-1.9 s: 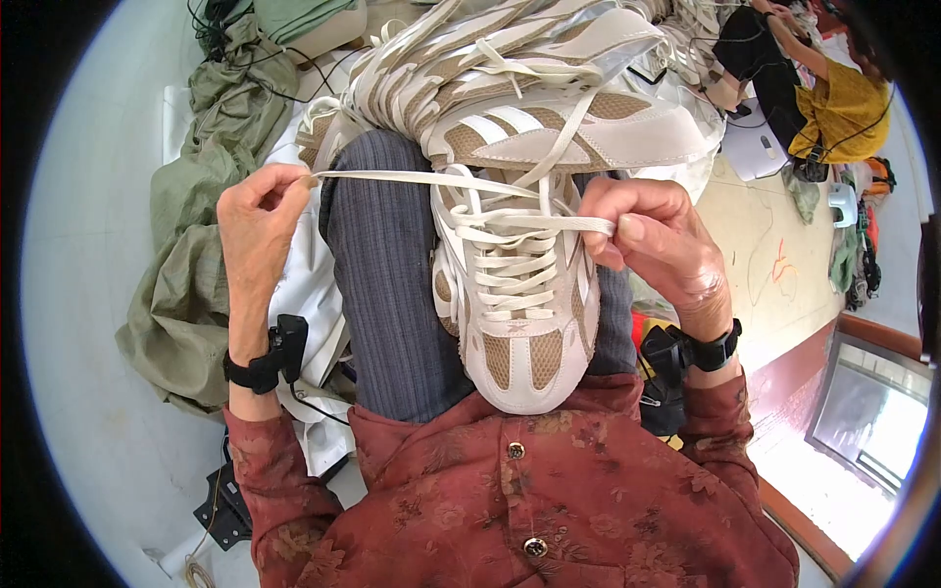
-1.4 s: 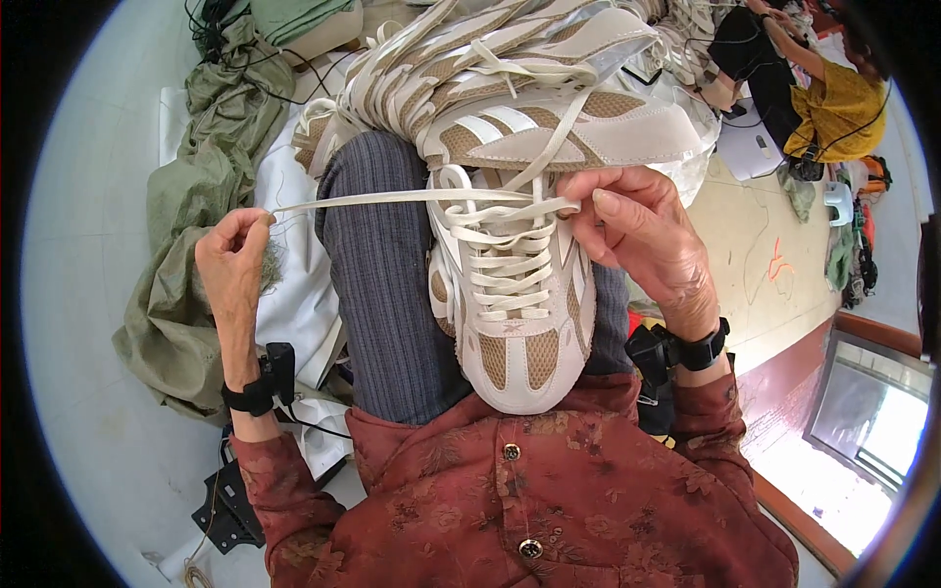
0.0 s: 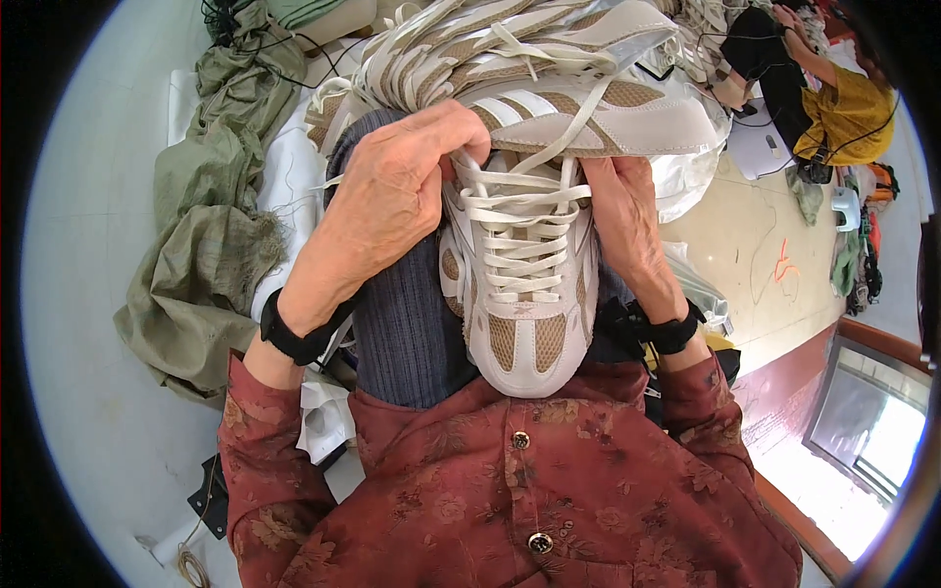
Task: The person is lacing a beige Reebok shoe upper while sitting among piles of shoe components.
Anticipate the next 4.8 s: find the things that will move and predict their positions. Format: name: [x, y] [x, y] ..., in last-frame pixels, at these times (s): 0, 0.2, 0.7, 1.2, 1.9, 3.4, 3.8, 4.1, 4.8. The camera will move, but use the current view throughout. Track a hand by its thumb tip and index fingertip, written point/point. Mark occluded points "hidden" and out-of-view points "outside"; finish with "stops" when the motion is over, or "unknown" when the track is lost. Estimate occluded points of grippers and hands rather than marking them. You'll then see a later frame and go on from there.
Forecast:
left hand: [424, 159]/[476, 146] [419, 168]/[449, 166] [408, 163]/[436, 173] [458, 154]/[463, 161] [449, 149]/[443, 170] [376, 226]/[393, 214] [374, 225]/[391, 213] [379, 222]/[395, 211] [407, 279]/[425, 267]
right hand: [572, 136]/[556, 128] [569, 139]/[557, 124] [572, 147]/[560, 130] [573, 162]/[569, 129] [589, 183]/[582, 137] [589, 159]/[564, 153] [590, 155]/[562, 158] [585, 151]/[560, 157] [587, 160]/[567, 149]

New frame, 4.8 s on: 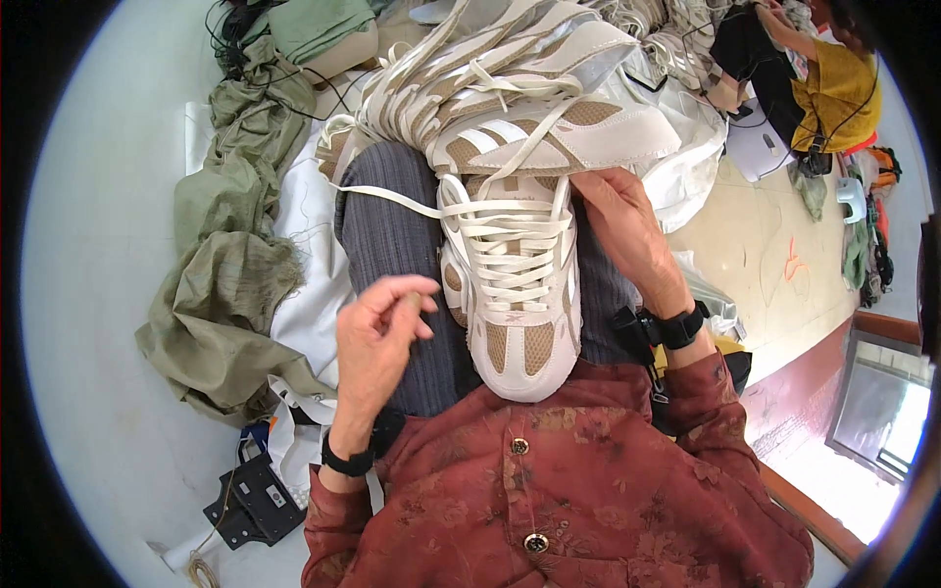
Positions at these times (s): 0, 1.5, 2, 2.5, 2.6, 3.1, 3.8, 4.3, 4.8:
beige Reebok shoe upper: [513, 287] [521, 239] [529, 234] [514, 287] [514, 287] [506, 307] [521, 289] [522, 309] [560, 188]
flat cream shoelace: [510, 238] [506, 192] [505, 194] [498, 252] [504, 249] [446, 181] [528, 186] [515, 205] hidden
stack of nested beige shoe uppers: [485, 85] [485, 85] [485, 85] [485, 85] [485, 85] [485, 85] [485, 85] [451, 74] [424, 97]
left hand: [413, 295]/[430, 285] [469, 379]/[483, 330] [467, 381]/[487, 350] [476, 379]/[496, 348] [479, 376]/[500, 341] [489, 347]/[508, 328] [477, 298]/[497, 291] [470, 298]/[483, 293] [490, 95]/[508, 95]
right hand: [573, 177]/[555, 168] [514, 134]/[502, 127] [476, 163]/[457, 147] [533, 182]/[513, 175] [581, 178]/[564, 173] [447, 153]/[441, 152] [694, 252]/[692, 246] [513, 54]/[517, 54] [564, 63]/[563, 46]

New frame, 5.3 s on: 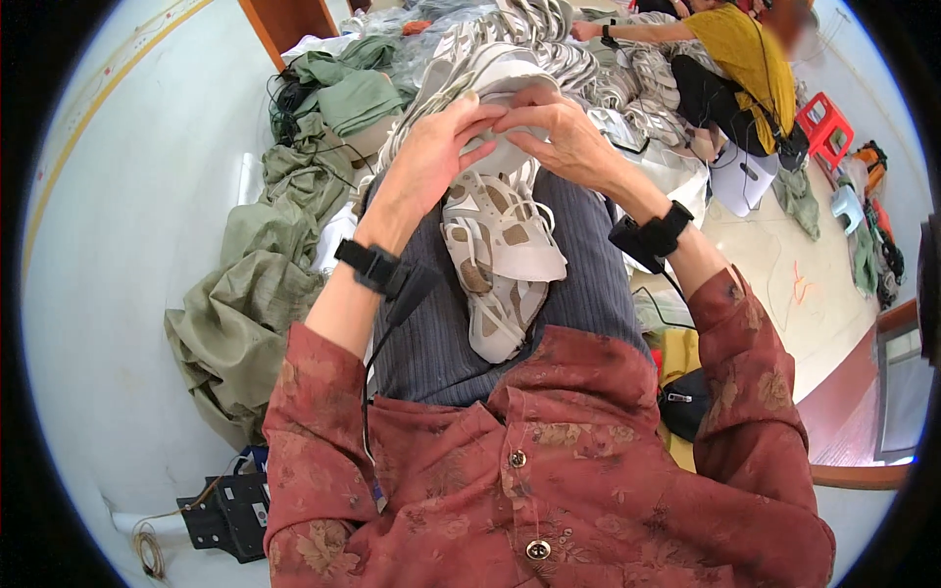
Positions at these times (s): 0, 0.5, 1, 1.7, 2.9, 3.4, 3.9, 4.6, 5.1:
beige Reebok shoe upper: [503, 125] [502, 112] [496, 124] [508, 136] [508, 136] [502, 136] [498, 127] [532, 101] [496, 101]
beige Reebok shoe upper: [507, 228] [512, 235] [505, 254] [497, 269] [509, 237] [502, 250] [492, 252] [491, 230] [503, 239]
stack of nested beige shoe uppers: [448, 91] [441, 111] [434, 111] [443, 120] [443, 120] [441, 113] [441, 113] [475, 92] [447, 94]
left hand: [468, 95]/[495, 98] [516, 208]/[508, 198] [508, 240]/[502, 225] [505, 257]/[502, 246] [483, 309]/[525, 260] [435, 208]/[446, 191] [432, 185]/[453, 168] [475, 134]/[487, 126] [446, 147]/[454, 140]
right hand: [511, 139]/[496, 121] [511, 107]/[518, 83] [503, 126]/[506, 118] [448, 191]/[465, 193] [493, 144]/[497, 159] [477, 184]/[474, 191] [465, 200]/[476, 222] [517, 189]/[516, 194] [504, 178]/[498, 193]

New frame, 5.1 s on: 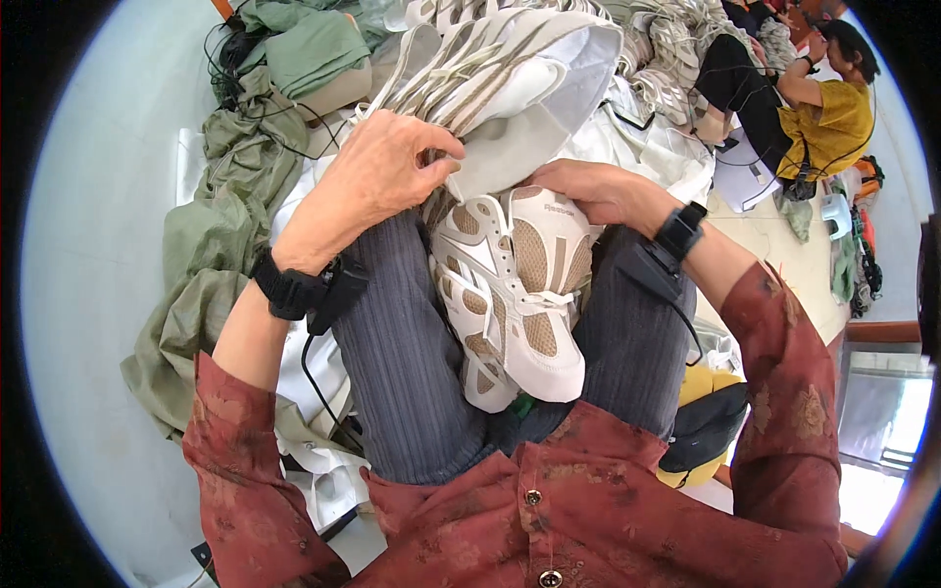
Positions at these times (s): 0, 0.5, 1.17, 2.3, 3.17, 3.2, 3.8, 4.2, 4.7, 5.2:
beige Reebok shoe upper: [537, 106] [514, 98] [509, 92] [589, 104] [591, 117] [588, 117] [580, 127] [580, 127] [596, 129] [613, 138]
beige Reebok shoe upper: [518, 291] [529, 293] [524, 308] [529, 329] [522, 317] [523, 318] [530, 331] [539, 336] [543, 327] [532, 339]
stack of nested beige shoe uppers: [456, 76] [439, 82] [425, 83] [464, 102] [459, 107] [456, 109] [456, 117] [456, 117] [470, 116] [489, 125]
left hand: [447, 158]/[458, 144] [434, 156]/[452, 149] [425, 167]/[439, 140] [490, 155]/[507, 144] [483, 184]/[504, 175] [485, 182]/[506, 172] [502, 248]/[514, 211] [508, 301]/[504, 297] [490, 305]/[491, 297] [479, 245]/[459, 247]
right hand: [516, 188]/[503, 201] [506, 201]/[497, 212] [498, 224]/[473, 201] [550, 251]/[556, 246] [575, 264]/[559, 246] [574, 263]/[559, 244] [570, 256]/[573, 236] [558, 211]/[553, 190] [519, 213]/[505, 205] [526, 213]/[522, 204]

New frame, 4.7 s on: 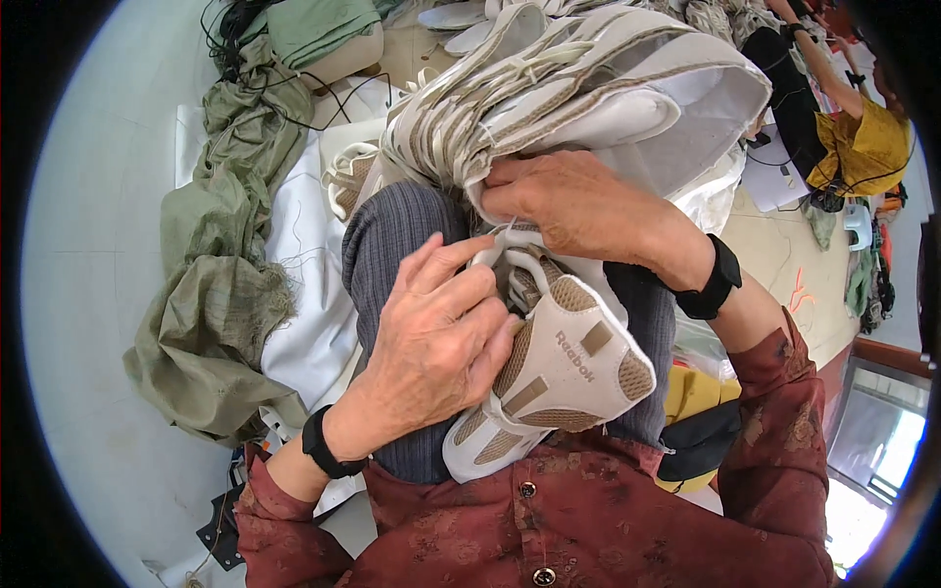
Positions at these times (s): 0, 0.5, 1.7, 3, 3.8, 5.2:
beige Reebok shoe upper: [625, 125] [645, 144] [652, 202] stops
beige Reebok shoe upper: [547, 356] [535, 362] [544, 350] [520, 339] [529, 341] [530, 334]
flat cream shoelace: [507, 419] [507, 419] [507, 419] [507, 419] [507, 419] [553, 406]
stack of nested beige shoe uppers: [478, 103] [498, 120] [488, 157] stops
left hand: [491, 326]/[492, 320] [482, 260]/[459, 258] [498, 307]/[512, 309] [500, 329]/[465, 294] [508, 324]/[480, 306] [504, 341]/[493, 303]
right hand: [530, 219]/[515, 208] [537, 223]/[533, 212] [581, 216]/[584, 199] [583, 373]/[586, 337] [586, 365]/[596, 353] [578, 376]/[588, 367]

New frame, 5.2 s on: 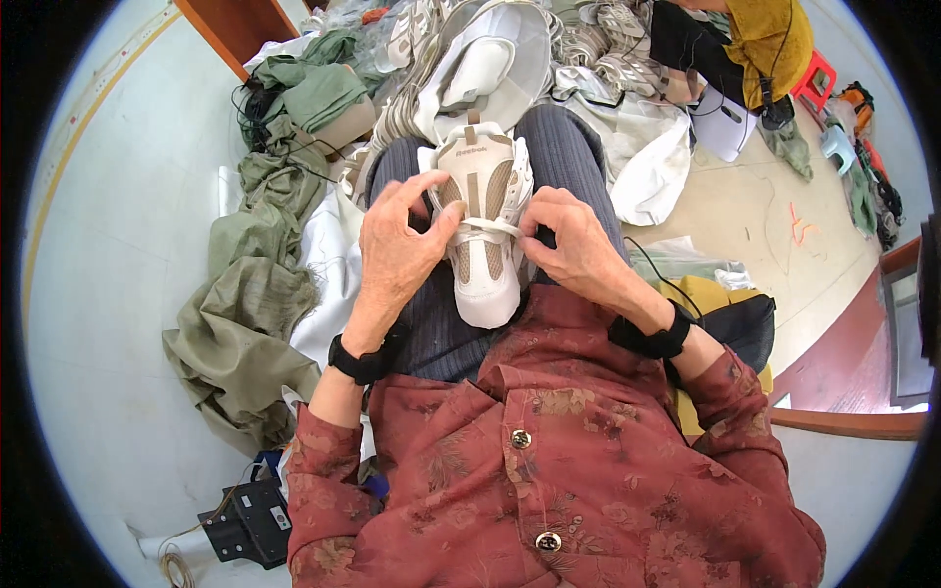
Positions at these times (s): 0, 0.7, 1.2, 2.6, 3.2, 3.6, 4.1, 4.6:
flat cream shoelace: [488, 228] [498, 225] [486, 211] [589, 169] [481, 194] [489, 191] [475, 192] [470, 117]
left hand: [451, 207]/[438, 182] [450, 155]/[456, 135] [459, 237]/[471, 212] [451, 200]/[464, 227] [118, 171]/[128, 160] [318, 208]/[329, 207] [394, 174]/[394, 208] [342, 48]/[346, 69]
right hand: [526, 238]/[532, 228] [539, 238]/[535, 229] [545, 242]/[523, 236] unknown

